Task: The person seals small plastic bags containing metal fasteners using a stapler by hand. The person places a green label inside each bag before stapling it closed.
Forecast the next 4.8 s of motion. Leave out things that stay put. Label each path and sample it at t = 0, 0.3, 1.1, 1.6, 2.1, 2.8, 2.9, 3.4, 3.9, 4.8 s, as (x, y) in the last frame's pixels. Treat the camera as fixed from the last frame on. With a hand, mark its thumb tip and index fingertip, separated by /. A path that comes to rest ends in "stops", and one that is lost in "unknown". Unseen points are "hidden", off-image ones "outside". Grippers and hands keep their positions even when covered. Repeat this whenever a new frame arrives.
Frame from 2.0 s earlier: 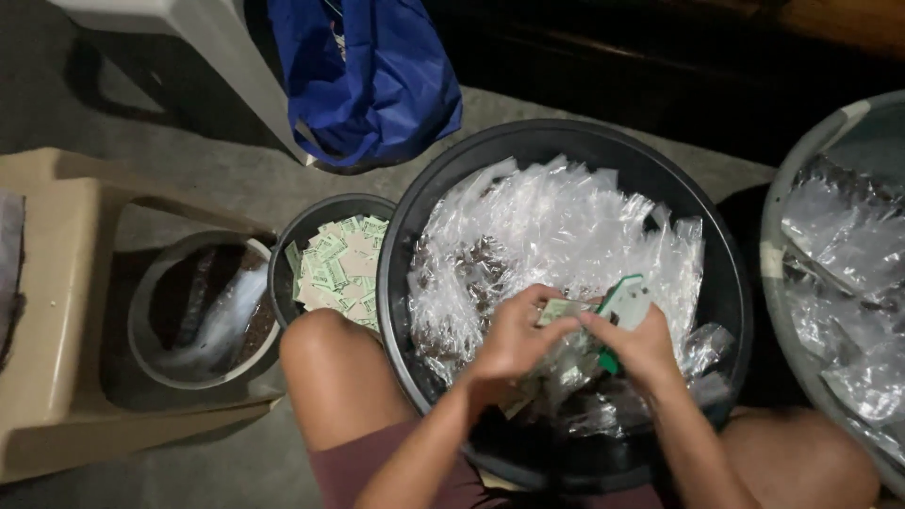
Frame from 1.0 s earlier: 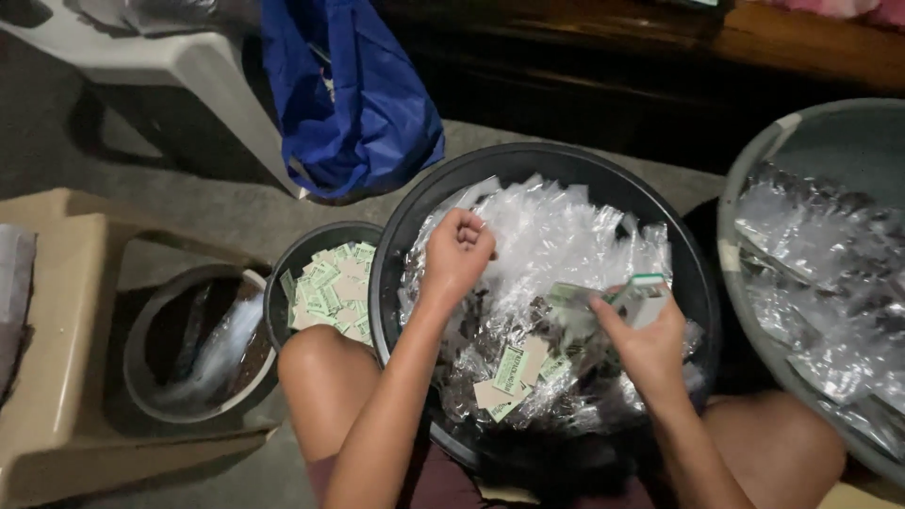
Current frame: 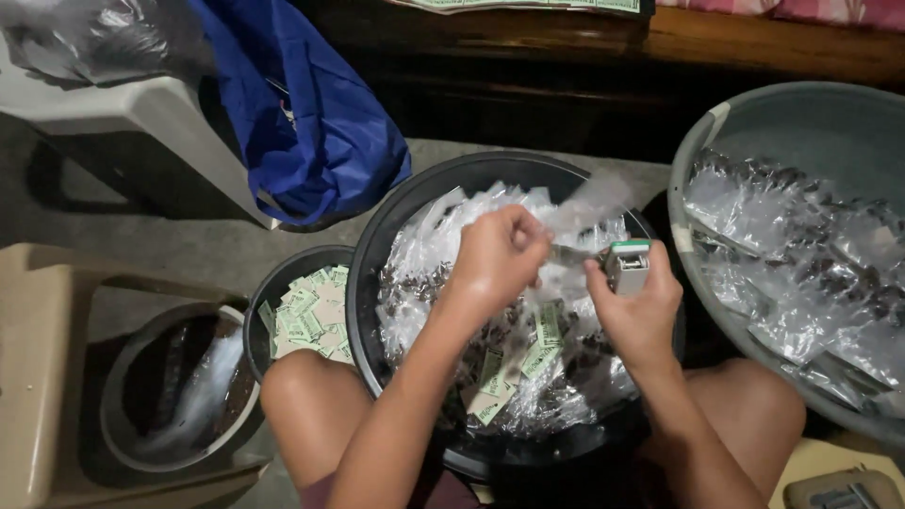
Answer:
green and grey stapler: (628, 267) (661, 262) (638, 262) (586, 266) (618, 305) (654, 296) (641, 291) (605, 253) (641, 279) (615, 237)
bundle of clear packets with green label: (568, 280) (580, 276) (566, 302) (560, 344) (566, 331) (588, 302) (573, 303) (549, 270) (571, 329) (566, 337)
left hand: (544, 244)/(543, 246) (554, 296)/(543, 278) (552, 279)/(556, 260) (558, 329)/(552, 317) (562, 308)/(553, 293) (496, 248)/(488, 252) (496, 236)/(490, 241) (540, 286)/(532, 279) (570, 299)/(584, 297) (568, 303)/(565, 288)
right hand: (583, 263)/(612, 256) (601, 257)/(631, 250) (575, 274)/(601, 263) (563, 253)/(570, 277) (585, 320)/(604, 310) (612, 298)/(636, 288) (596, 302)/(623, 289) (564, 262)/(580, 249) (583, 295)/(610, 282) (582, 216)/(595, 249)

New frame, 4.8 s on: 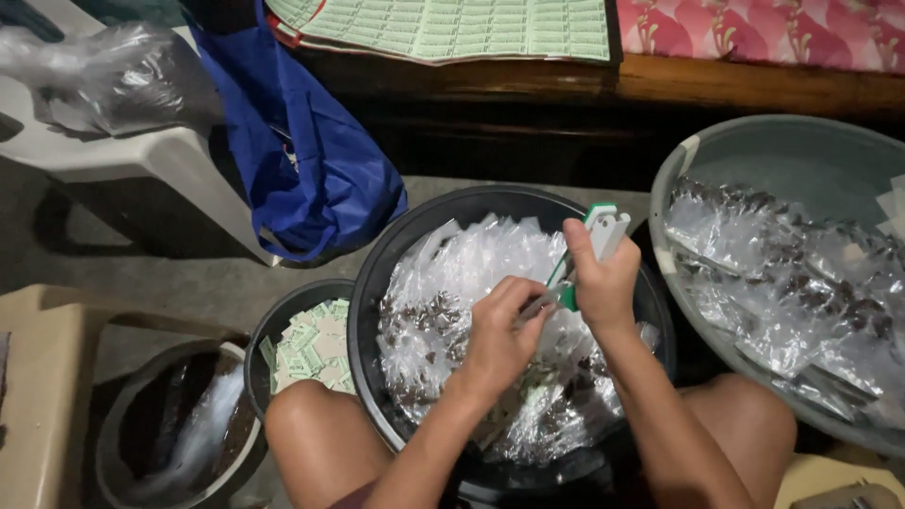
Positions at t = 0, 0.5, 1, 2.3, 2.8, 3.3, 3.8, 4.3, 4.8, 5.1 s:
green and grey stapler: (595, 245) (594, 252) (576, 251) (581, 297) (600, 315) (612, 287) outside (824, 354) (787, 327) (684, 290)
bundle of clear packets with green label: (554, 339) (547, 326) (540, 329) (538, 310) (544, 328) (571, 336) (864, 215) (895, 315) hidden hidden
left hand: (555, 307)/(551, 293) (537, 306)/(526, 295) (541, 305)/(526, 297) (522, 302)/(515, 284) (558, 326)/(528, 227) (573, 359)/(569, 326) (502, 378)/(510, 356) (482, 371)/(486, 356) (492, 368)/(485, 348) (481, 350)/(481, 352)
right hand: (564, 226)/(578, 256) (578, 226)/(583, 253) (550, 235)/(557, 253) (562, 311)/(573, 296) (572, 325)/(584, 311) (596, 313)/(605, 283) outside (825, 373)/(845, 346) (745, 281)/(779, 286) (646, 310)/(672, 287)

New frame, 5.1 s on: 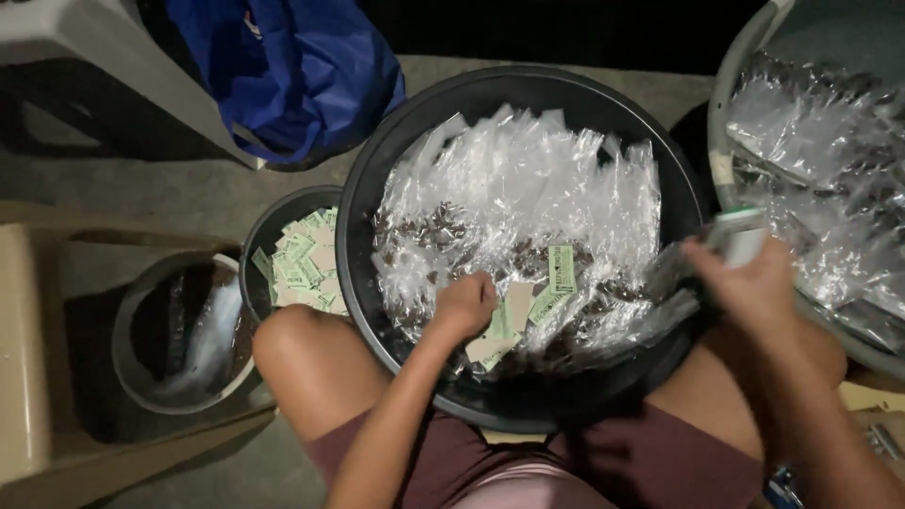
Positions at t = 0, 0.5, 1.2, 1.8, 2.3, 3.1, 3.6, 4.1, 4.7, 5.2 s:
green and grey stapler: (737, 238) (631, 252) (672, 227) (714, 232) (685, 244) (608, 253) (658, 234) (666, 240) (635, 223) (695, 235)
bundle of clear packets with green label: (672, 283) (577, 305) (597, 254) (584, 245) (583, 298) (580, 332) (578, 281) (591, 277) (565, 250) (590, 297)
left hand: (488, 297)/(488, 299) (531, 225)/(533, 221) (504, 178)/(503, 179) (598, 249)/(576, 164) (580, 266)/(588, 253) (572, 307)/(570, 311) (529, 222)/(525, 213) (487, 213)/(488, 216) (539, 225)/(538, 223) (565, 272)/(598, 267)
right hand: (685, 259)/(722, 232) (596, 282)/(619, 251) (616, 237)/(645, 224) (619, 238)/(658, 220) (665, 231)/(672, 211) (596, 247)/(593, 264) (604, 247)/(624, 236) (613, 248)/(633, 239) (593, 230)/(615, 218) (616, 266)/(644, 247)

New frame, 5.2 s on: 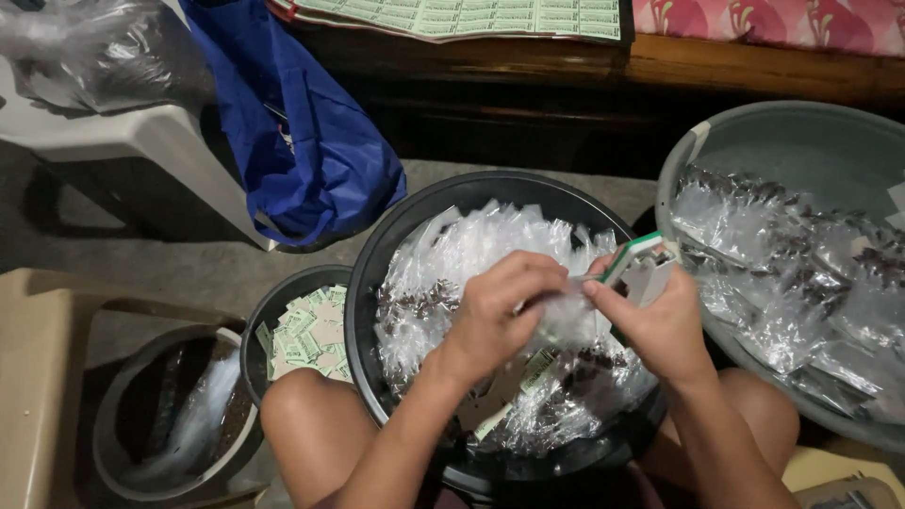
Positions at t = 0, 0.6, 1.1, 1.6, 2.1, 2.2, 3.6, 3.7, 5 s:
green and grey stapler: (639, 269) (600, 252) (631, 265) (626, 289) (622, 278) (620, 277) (667, 265) (640, 250) (592, 249)
bundle of clear packets with green label: (568, 314) (558, 330) (545, 333) (567, 309) (565, 297) (565, 295) (562, 317) (571, 324) (559, 339)
left hand: (549, 294)/(571, 286) (553, 307)/(551, 294) (528, 314)/(528, 304) (483, 231)/(480, 223) (495, 225)/(485, 224) (504, 220)/(491, 219) (559, 298)/(557, 272) (570, 301)/(565, 279) (557, 314)/(551, 303)
right hand: (587, 293)/(605, 278) (575, 242)/(579, 256) (585, 259)/(606, 261) (601, 298)/(609, 288) (595, 288)/(602, 276) (591, 287)/(600, 273) (618, 250)/(630, 254) (602, 237)/(610, 253) (566, 237)/(575, 257)

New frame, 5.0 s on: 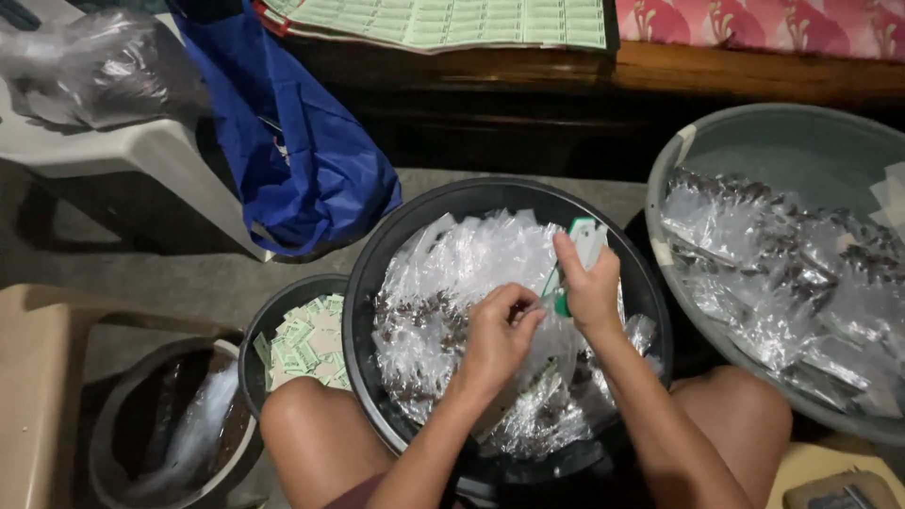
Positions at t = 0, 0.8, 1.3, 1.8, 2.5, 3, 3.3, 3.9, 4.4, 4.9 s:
green and grey stapler: (580, 253) (582, 265) (584, 261) (622, 272) (580, 266) (585, 267) (587, 275) (612, 286) (588, 307) (595, 299)
bundle of clear packets with green label: (549, 342) (548, 351) (563, 349) (543, 332) (552, 349) (562, 349) (563, 354) (530, 334) (538, 312) (540, 316)
left hand: (546, 318)/(540, 307) (566, 333)/(540, 298) (568, 331)/(551, 307) (540, 316)/(534, 298) (553, 329)/(541, 314) (572, 341)/(551, 314) (563, 336)/(554, 312) (524, 314)/(501, 292) (561, 345)/(502, 272) (518, 318)/(515, 297)
right hand: (553, 241)/(563, 261) (550, 254)/(566, 272) (556, 250)/(568, 273) (636, 243)/(626, 257) (557, 252)/(559, 265) (558, 260)/(566, 278) (569, 256)/(573, 272) (573, 292)/(595, 287) (550, 317)/(565, 307) (567, 314)/(579, 300)

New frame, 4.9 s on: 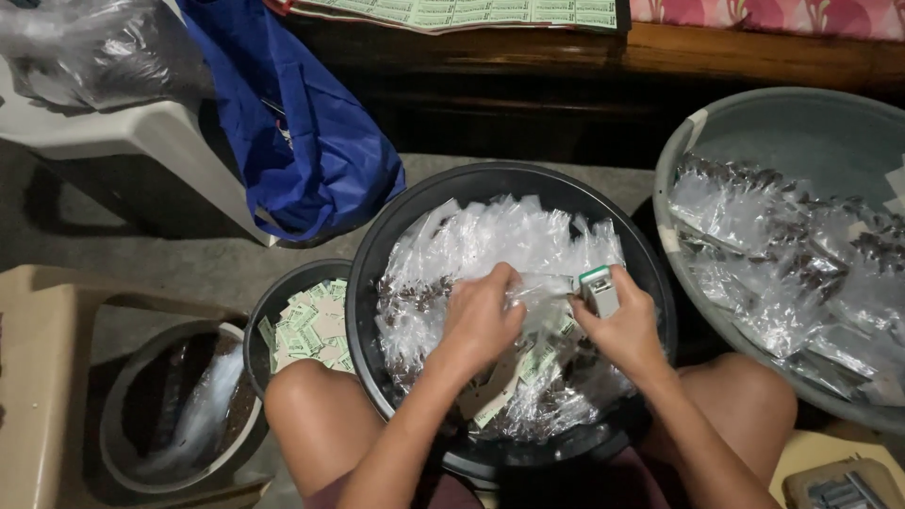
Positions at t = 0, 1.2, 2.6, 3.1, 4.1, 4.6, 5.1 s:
green and grey stapler: (600, 291) (593, 309) (664, 285) (641, 300) (639, 328) (646, 316) (676, 312)
bundle of clear packets with green label: (544, 308) (538, 317) (596, 334) (595, 343) (566, 312) (591, 349) (595, 302)
left hand: (521, 310)/(519, 289) (522, 293)/(517, 266) (578, 369)/(564, 306) (581, 319)/(582, 322) (568, 281)/(576, 262) (582, 434)/(605, 437) (585, 310)/(574, 306)
right hand: (572, 306)/(583, 292) (561, 327)/(576, 318) (636, 309)/(646, 283) (637, 318)/(627, 287) (612, 319)/(617, 318) (627, 347)/(620, 311) (620, 300)/(659, 294)

